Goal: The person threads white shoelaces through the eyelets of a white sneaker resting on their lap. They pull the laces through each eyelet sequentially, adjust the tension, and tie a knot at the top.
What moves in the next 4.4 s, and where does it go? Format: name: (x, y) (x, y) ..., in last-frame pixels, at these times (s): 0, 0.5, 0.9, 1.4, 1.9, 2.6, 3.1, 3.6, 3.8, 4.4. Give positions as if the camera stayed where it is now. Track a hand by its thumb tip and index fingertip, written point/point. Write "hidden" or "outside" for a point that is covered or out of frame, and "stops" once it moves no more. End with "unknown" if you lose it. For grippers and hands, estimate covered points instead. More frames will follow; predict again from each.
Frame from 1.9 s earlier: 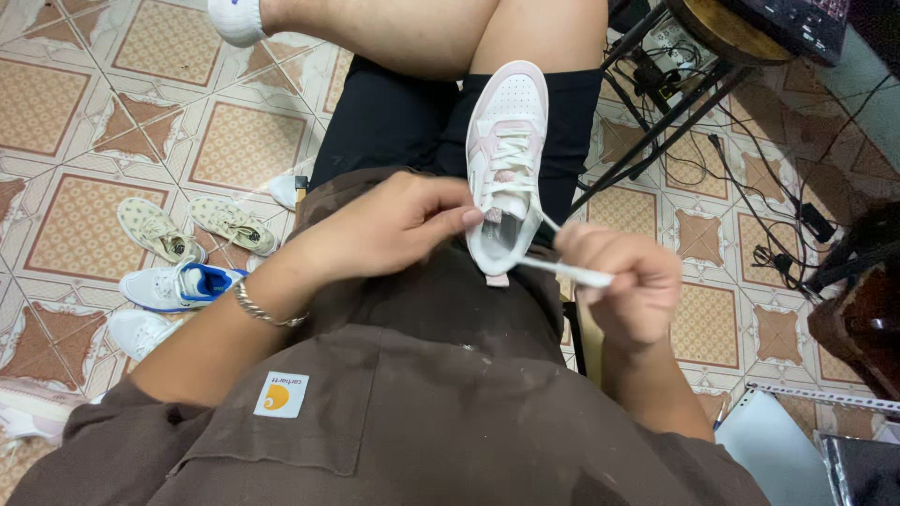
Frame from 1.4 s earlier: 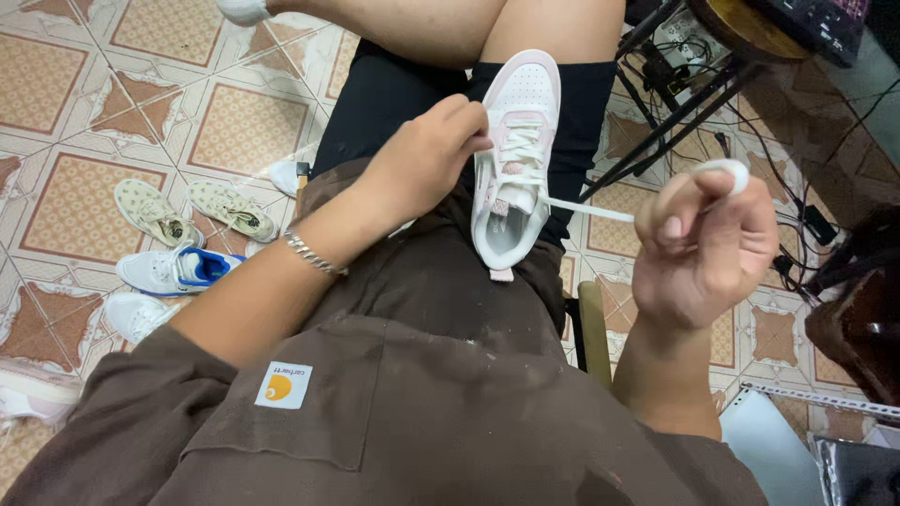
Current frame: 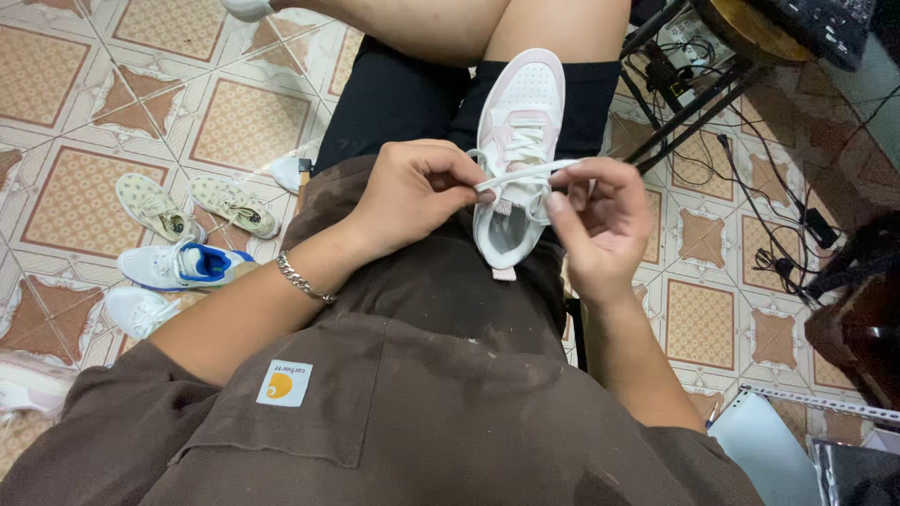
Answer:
left hand: (488, 196)/(488, 187) (485, 188)/(486, 179) (497, 210)/(484, 196) (498, 209)/(478, 201) (500, 204)/(493, 196) (491, 177)/(494, 185) (507, 208)/(507, 168) (487, 192)/(452, 202) (486, 205)/(479, 191) (481, 196)/(479, 193)
right hand: (548, 192)/(572, 173) (506, 197)/(509, 198) (504, 200)/(510, 200) (654, 326)/(643, 321) (583, 358)/(569, 359) (523, 274)/(520, 285) (547, 372)/(549, 383) (504, 262)/(497, 243) (503, 232)/(506, 206) (517, 213)/(522, 190)

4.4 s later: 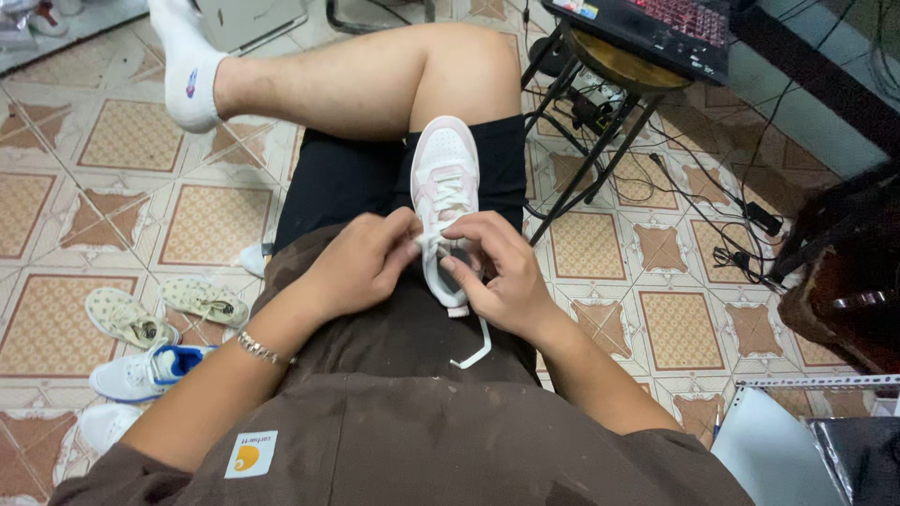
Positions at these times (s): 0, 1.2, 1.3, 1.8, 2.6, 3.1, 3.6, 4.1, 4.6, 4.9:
white and pink sneaker: (446, 209) (450, 207) (448, 207) (449, 204) (450, 208) (428, 211) (470, 205) stops
white shoelace: (447, 225) (463, 238) (462, 231) (466, 222) (457, 235) (447, 244) (477, 232) (479, 229) (470, 232) (474, 225)
left hand: (418, 247)/(416, 244) (478, 241)/(474, 232) (474, 246)/(463, 242) (468, 243)/(456, 240) (440, 359)/(425, 359) (451, 295)/(453, 295) (470, 296)/(474, 298) (464, 263)/(477, 215) (461, 267)/(480, 263) (461, 246)/(475, 241)
right hand: (446, 255)/(445, 235) (500, 267)/(492, 267) (502, 249)/(499, 250) (498, 224)/(504, 222) (475, 247)/(476, 229) (484, 303)/(474, 309) (551, 224)/(558, 195) (457, 316)/(472, 305) (487, 252)/(474, 255) (477, 239)/(475, 240)

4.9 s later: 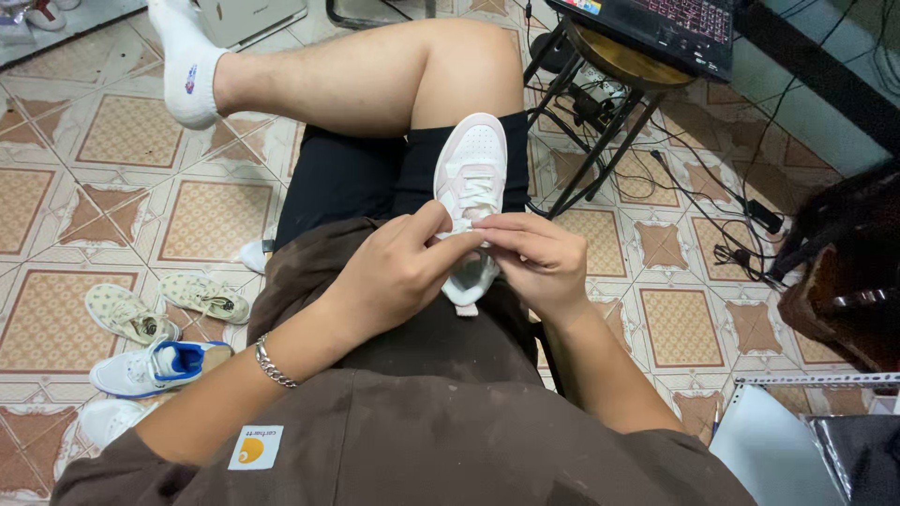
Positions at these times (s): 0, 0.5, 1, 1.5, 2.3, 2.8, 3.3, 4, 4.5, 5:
left hand: (460, 244)/(474, 238) (455, 215)/(447, 216) (471, 264)/(469, 261) (445, 193)/(453, 196) (477, 241)/(481, 225) (473, 237)/(487, 227) (466, 239)/(462, 226) (464, 233)/(460, 231) (467, 229)/(465, 227) (465, 229)/(462, 219)
right hand: (476, 237)/(474, 238) (502, 230)/(498, 208) (498, 277)/(500, 276) (514, 219)/(506, 230) (478, 232)/(480, 222) (475, 232)/(496, 220) (467, 232)/(476, 222) (474, 240)/(464, 232) (472, 235)/(467, 227) (467, 237)/(461, 228)

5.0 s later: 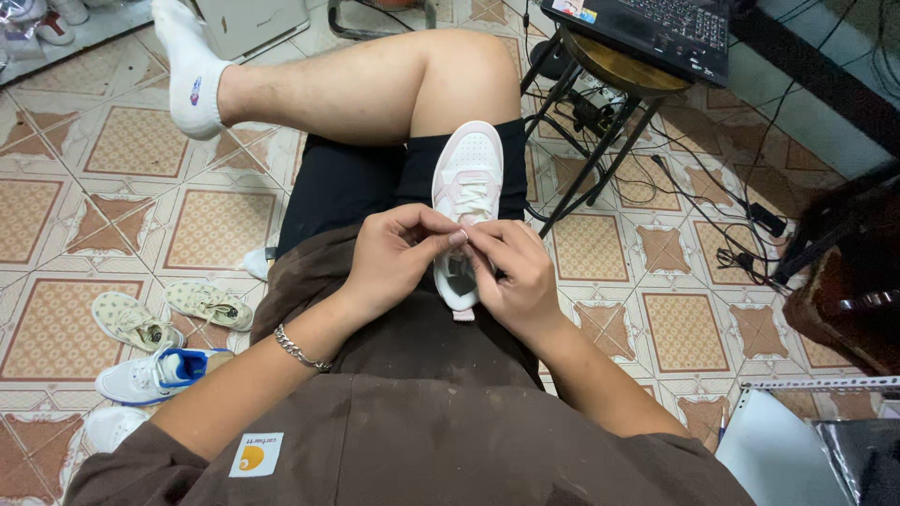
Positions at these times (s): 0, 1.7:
left hand: (463, 234)/(460, 224) (448, 241)/(441, 240)
right hand: (465, 242)/(458, 233) (715, 217)/(665, 213)

